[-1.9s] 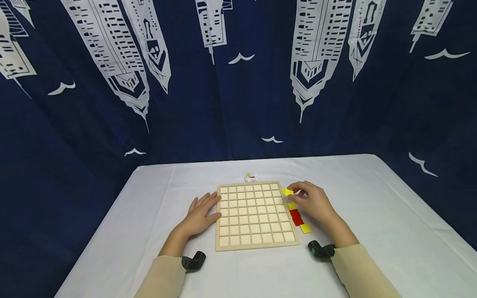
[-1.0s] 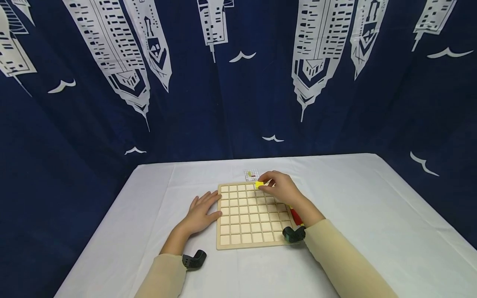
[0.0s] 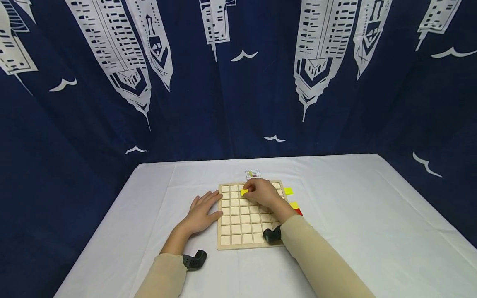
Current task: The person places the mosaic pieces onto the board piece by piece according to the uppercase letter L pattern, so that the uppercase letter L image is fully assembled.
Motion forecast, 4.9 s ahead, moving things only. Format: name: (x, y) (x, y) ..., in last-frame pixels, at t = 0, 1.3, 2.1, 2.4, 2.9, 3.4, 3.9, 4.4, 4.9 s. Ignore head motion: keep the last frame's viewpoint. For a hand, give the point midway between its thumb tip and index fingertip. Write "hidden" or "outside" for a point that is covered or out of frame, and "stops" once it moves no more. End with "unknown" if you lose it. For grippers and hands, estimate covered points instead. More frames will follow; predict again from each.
yellow square tile: (288, 191) (288, 191) (288, 191) (288, 191) (289, 190) (290, 189) (282, 186) (266, 187) (250, 196)
right hand: (249, 193) (259, 188) (290, 181) (294, 186) (294, 191) (294, 190) (287, 187) (271, 188) (255, 197)

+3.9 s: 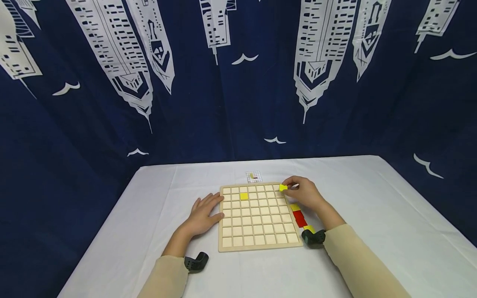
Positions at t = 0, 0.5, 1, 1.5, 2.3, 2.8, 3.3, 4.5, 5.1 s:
yellow square tile: (283, 188) (267, 189) (251, 198) (247, 201) stops
right hand: (288, 188) (272, 190) (256, 199) (251, 202) (250, 205) (259, 201) (280, 199) (313, 227) (315, 230)

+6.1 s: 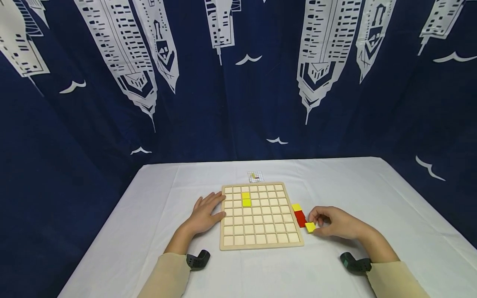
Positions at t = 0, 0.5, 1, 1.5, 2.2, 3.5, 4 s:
yellow square tile: (311, 227) (307, 219) (295, 213) (274, 210) (255, 208) (247, 211) (248, 211)
right hand: (316, 228) (313, 221) (302, 216) (281, 212) (261, 210) (253, 212) (257, 211)

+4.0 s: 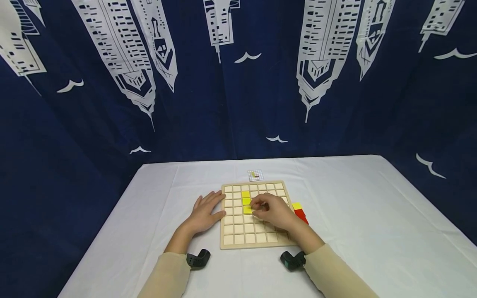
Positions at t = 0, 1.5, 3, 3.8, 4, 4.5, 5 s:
yellow square tile: (297, 206) (297, 206) (298, 203) (297, 199) (290, 196) (274, 201) (260, 210)
right hand: (257, 210) (298, 202) (305, 204) (304, 200) (297, 197) (281, 202) (266, 212)

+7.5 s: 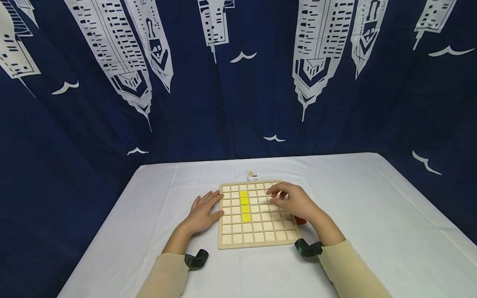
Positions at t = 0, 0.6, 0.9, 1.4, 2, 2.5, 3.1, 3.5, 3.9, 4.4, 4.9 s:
red square tile: (297, 211) (297, 211) (297, 211) (297, 211) (297, 210) (296, 207) (289, 201) (279, 202) (271, 206) (262, 212) (257, 216)
right hand: (275, 198) (293, 195) (299, 201) (303, 209) (304, 210) (304, 207) (296, 202) (285, 203) (278, 208) (267, 215) (263, 217)

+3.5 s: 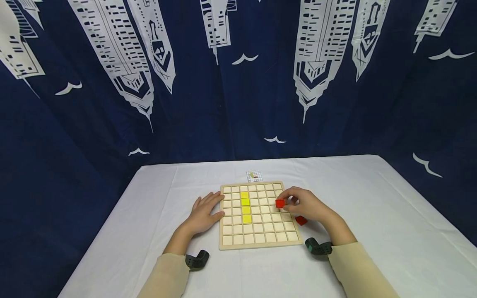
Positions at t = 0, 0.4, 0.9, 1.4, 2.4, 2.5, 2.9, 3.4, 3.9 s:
red square tile: (280, 204) (272, 208) (262, 213) (258, 217) stops
right hand: (286, 205) (279, 209) (268, 216) (264, 219) (271, 212) (272, 212) (289, 210) (304, 221) (306, 222)

